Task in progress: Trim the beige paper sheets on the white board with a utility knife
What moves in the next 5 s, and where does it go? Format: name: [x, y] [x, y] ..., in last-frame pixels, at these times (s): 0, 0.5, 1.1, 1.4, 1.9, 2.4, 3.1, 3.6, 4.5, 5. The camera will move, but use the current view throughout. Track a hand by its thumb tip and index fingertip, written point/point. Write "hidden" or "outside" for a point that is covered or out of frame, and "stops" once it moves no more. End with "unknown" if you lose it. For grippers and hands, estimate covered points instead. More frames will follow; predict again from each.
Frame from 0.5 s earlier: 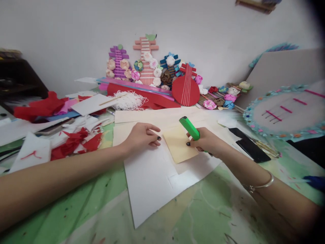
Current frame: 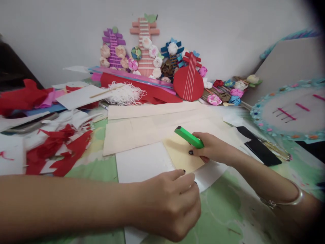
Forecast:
small yellowish-beige paper sheet: [184, 153] [184, 155] [185, 159] stops
left hand: [198, 211]/[193, 202] [194, 201]/[189, 181] [184, 217]/[191, 211] [183, 220]/[189, 217] [182, 221]/[190, 215] [182, 193]/[187, 173] [182, 191]/[185, 167] [182, 191]/[185, 167] [183, 191]/[185, 170] [184, 185]/[189, 170]
right hand: [192, 153]/[191, 146] [192, 154]/[196, 155] [192, 154]/[201, 160] [192, 154]/[201, 160] [192, 154]/[202, 160] [192, 155]/[199, 158] [193, 155]/[197, 159] [192, 155]/[197, 159] [192, 155]/[198, 159] [193, 154]/[199, 157]

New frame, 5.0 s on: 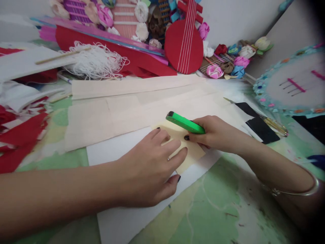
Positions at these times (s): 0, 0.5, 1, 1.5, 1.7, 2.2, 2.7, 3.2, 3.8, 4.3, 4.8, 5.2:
green utility knife: [186, 124] [188, 128] [196, 121] [195, 123] [200, 114] [224, 100] [219, 95] [227, 102] [224, 113] [225, 101] [224, 106] [227, 113]
left hand: [177, 174]/[184, 155] [177, 174]/[186, 153] [177, 173]/[187, 156] [180, 174]/[185, 156] [188, 166]/[181, 150] [182, 156]/[188, 144] [186, 160]/[190, 142] [186, 157]/[189, 143] [180, 157]/[186, 134] stops
right hand: [189, 137]/[196, 140] [189, 138]/[196, 141] [196, 137]/[199, 134] [196, 136]/[199, 136] [198, 127]/[206, 132] [224, 81]/[202, 98] [199, 98]/[206, 108] [202, 96]/[191, 98] [192, 108]/[188, 98] [198, 94]/[188, 94] [186, 110]/[188, 104] [185, 115]/[186, 109]

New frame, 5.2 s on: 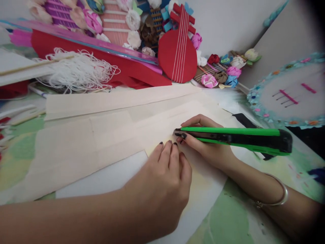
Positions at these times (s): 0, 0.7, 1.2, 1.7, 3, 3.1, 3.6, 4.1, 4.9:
green utility knife: [231, 137] [232, 137] [232, 137] [233, 143] [234, 143] [235, 144] [237, 146] [239, 148] [244, 149]
right hand: [183, 135]/[184, 129] [183, 134]/[184, 128] [182, 135]/[183, 129] [181, 137]/[182, 130] [183, 138]/[184, 132] [183, 139]/[184, 132] [184, 139]/[184, 134] stops

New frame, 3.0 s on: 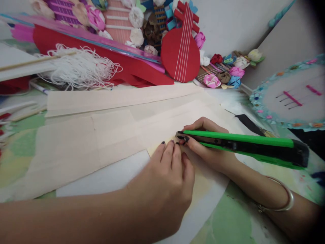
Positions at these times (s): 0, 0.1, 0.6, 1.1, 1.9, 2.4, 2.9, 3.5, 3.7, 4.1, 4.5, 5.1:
green utility knife: [239, 144] [240, 145] [242, 147] [244, 149] [249, 151] [251, 153] [251, 154] [252, 155] [252, 156] [254, 156] [252, 154] [252, 154]
right hand: [186, 138]/[187, 132] [186, 139]/[187, 132] [186, 139]/[187, 133] [186, 139]/[187, 134] [189, 140]/[189, 135] [189, 141]/[189, 136] [190, 143]/[190, 138] [192, 144]/[191, 139] [192, 145]/[191, 140] [192, 144]/[191, 139] stops

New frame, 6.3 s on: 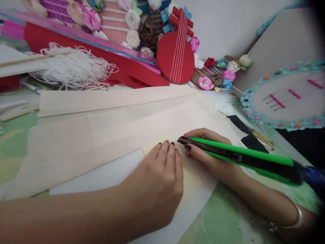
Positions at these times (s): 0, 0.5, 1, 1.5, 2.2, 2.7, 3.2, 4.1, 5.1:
green utility knife: [241, 157] [238, 169] [238, 167] [239, 169] [241, 174] [243, 176] [245, 177] stops
right hand: [189, 145]/[186, 137] [187, 150]/[184, 142] [186, 150]/[182, 140] [186, 151]/[182, 141] [185, 151]/[181, 143] [186, 153]/[182, 144] [187, 153]/[184, 145] [190, 156]/[186, 148] [194, 157]/[188, 151]

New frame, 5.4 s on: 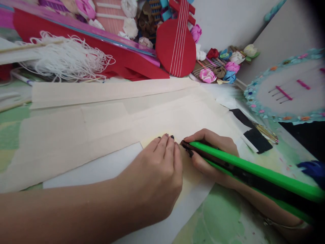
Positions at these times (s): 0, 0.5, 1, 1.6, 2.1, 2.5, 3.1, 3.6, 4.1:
green utility knife: [252, 174] [254, 175] [256, 176] [256, 175] [256, 176] [257, 176] [259, 180] [260, 180] [263, 182]
right hand: [194, 153]/[188, 145] [195, 154]/[188, 146] [196, 154]/[190, 147] [199, 155]/[191, 149] [199, 157]/[192, 150] [200, 157]/[192, 152] [204, 158]/[194, 154] [204, 159]/[195, 156] [206, 161]/[197, 157]

